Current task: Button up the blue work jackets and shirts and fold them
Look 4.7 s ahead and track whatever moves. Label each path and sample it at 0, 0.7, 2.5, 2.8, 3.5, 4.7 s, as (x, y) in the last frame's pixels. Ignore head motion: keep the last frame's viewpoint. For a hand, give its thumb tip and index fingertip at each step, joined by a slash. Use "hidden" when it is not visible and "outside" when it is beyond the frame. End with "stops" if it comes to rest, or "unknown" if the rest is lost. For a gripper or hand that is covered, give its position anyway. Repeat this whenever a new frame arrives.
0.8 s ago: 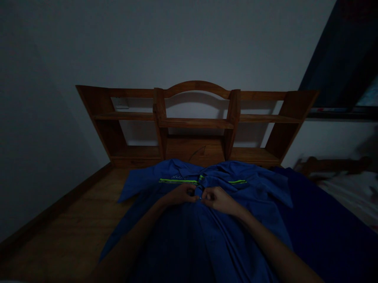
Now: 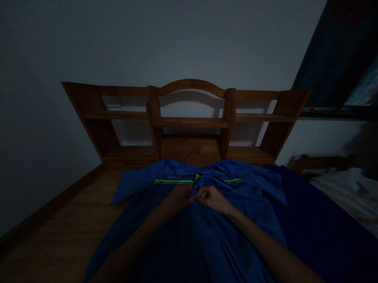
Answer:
left hand: (193, 197)/(191, 198) (193, 200)/(190, 201) (197, 196)/(195, 199) (196, 197)/(195, 199) (195, 200)/(191, 203) (198, 197)/(196, 192)
right hand: (198, 200)/(197, 200) (199, 200)/(198, 200) (207, 180)/(203, 189) stops

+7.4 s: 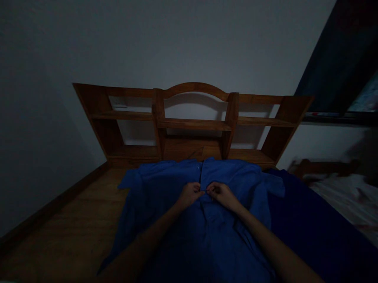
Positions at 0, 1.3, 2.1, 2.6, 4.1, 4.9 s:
right hand: (209, 192)/(208, 192) (207, 191)/(209, 193) (208, 189)/(209, 193) (212, 188)/(208, 191) (217, 184)/(211, 182) (215, 185)/(210, 184)

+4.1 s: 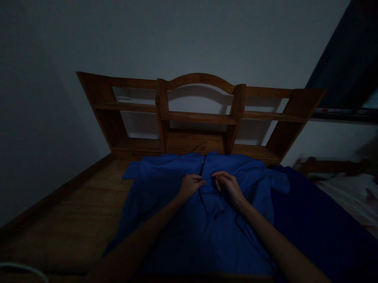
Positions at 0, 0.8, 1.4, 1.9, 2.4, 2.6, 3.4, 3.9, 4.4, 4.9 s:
left hand: (205, 182)/(204, 180) (204, 182)/(203, 181) (206, 181)/(205, 187) (209, 183)/(206, 184) stops
right hand: (219, 177)/(213, 175) (217, 178)/(212, 177) (217, 178)/(212, 178) (210, 186)/(211, 188) (209, 187)/(210, 188) (210, 186)/(210, 188) (211, 183)/(212, 188) (215, 186)/(207, 177) (212, 182)/(207, 178) (211, 185)/(210, 179)

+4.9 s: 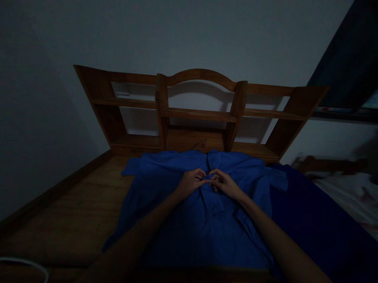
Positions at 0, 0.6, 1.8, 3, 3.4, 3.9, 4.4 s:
left hand: (209, 182)/(206, 178) (209, 181)/(206, 178) (210, 182)/(206, 177) (207, 176)/(203, 177) (207, 180)/(199, 183) (207, 177)/(206, 178) (211, 182)/(209, 175)
right hand: (211, 181)/(209, 176) (211, 179)/(210, 176) (214, 176)/(220, 158) (209, 180)/(209, 182) (209, 180)/(209, 183) stops

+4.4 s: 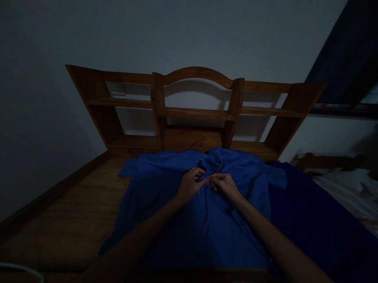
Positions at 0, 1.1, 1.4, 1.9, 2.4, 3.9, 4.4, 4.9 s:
blue work shirt with neon stripes: (198, 204) (198, 204) (197, 204) (197, 204) (198, 204) (199, 207) (193, 278) (185, 225)
left hand: (209, 181)/(207, 174) (206, 178)/(206, 172) (207, 180)/(206, 174) (208, 181)/(207, 175) (207, 180)/(204, 176) (184, 168)/(186, 166) (43, 250)/(73, 215) (141, 236)/(140, 214)
right hand: (210, 178)/(211, 183) (215, 176)/(209, 176) (212, 183)/(205, 171) (211, 182)/(211, 181) (210, 180)/(207, 176) (255, 157)/(247, 159) (373, 159)/(338, 162) unknown

